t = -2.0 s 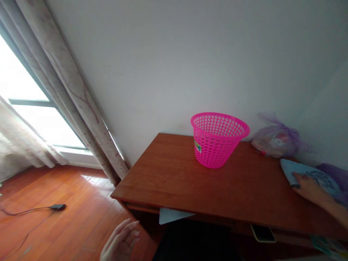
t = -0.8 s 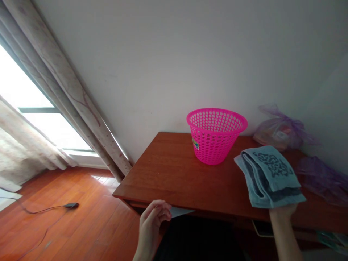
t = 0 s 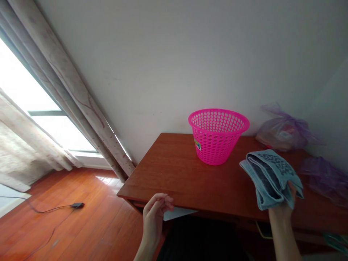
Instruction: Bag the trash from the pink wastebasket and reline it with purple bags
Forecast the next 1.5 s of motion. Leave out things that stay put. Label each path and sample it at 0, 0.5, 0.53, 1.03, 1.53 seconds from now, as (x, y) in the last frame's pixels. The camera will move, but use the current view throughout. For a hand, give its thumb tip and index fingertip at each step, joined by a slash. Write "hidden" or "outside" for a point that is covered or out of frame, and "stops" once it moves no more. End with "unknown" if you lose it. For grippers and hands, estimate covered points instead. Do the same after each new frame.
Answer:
folded blue patterned towel: (272, 178) (277, 162) (281, 156) (221, 107) (219, 117)
left hand: (165, 199)/(167, 198) (157, 189)/(160, 188) (156, 182)/(160, 182) (194, 124)/(199, 125) (201, 123)/(198, 133)
right hand: (284, 183)/(278, 167) (287, 159)/(282, 150) (291, 153)/(286, 143) (220, 102)/(219, 99) (218, 113)/(216, 111)

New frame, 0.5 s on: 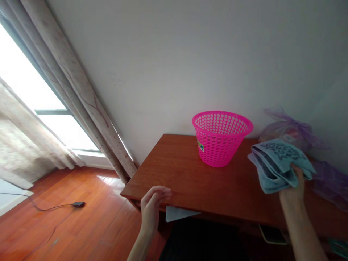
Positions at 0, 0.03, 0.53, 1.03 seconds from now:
folded blue patterned towel: (281, 165) (285, 159) (225, 110) (222, 119)
left hand: (161, 188)/(164, 188) (161, 182)/(164, 182) (199, 125)/(204, 126) (205, 124)/(202, 134)
right hand: (292, 162)/(286, 153) (296, 156)/(290, 146) (224, 104)/(223, 101) (222, 115)/(220, 113)

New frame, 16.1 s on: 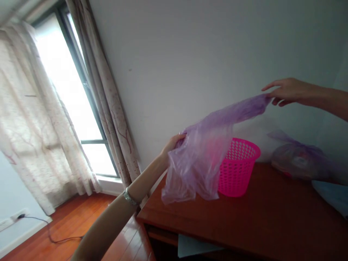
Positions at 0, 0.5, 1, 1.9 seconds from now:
empty purple plastic bag: (204, 149) (188, 133) (212, 102) (209, 167)
right hand: (265, 92)/(265, 89) (206, 126)/(190, 128) (241, 52)/(238, 44) (223, 63)/(221, 66)

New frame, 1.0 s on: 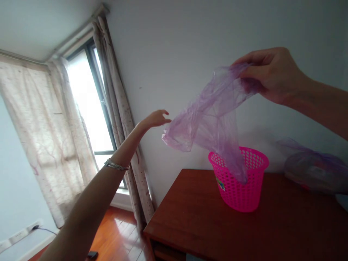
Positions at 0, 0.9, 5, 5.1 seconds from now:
empty purple plastic bag: (212, 116) (212, 176) (237, 155) (236, 155)
right hand: (233, 75)/(230, 69) (218, 87)/(216, 89) unknown

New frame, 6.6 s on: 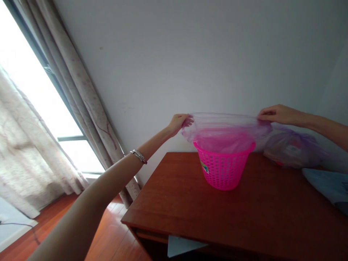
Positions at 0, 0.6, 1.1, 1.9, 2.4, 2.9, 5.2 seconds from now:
empty purple plastic bag: (225, 133) (226, 134) (226, 130) (226, 126) (225, 132) (225, 129) (227, 149)
left hand: (191, 116)/(193, 119) (187, 119)/(186, 119) (180, 110)/(177, 110) (178, 102)/(178, 104) (177, 115)/(176, 117) (174, 131)/(176, 131) (201, 139)/(202, 141)
right hand: (257, 120)/(259, 123) (267, 125)/(275, 129) (277, 116)/(276, 121) (281, 106)/(285, 107) unknown

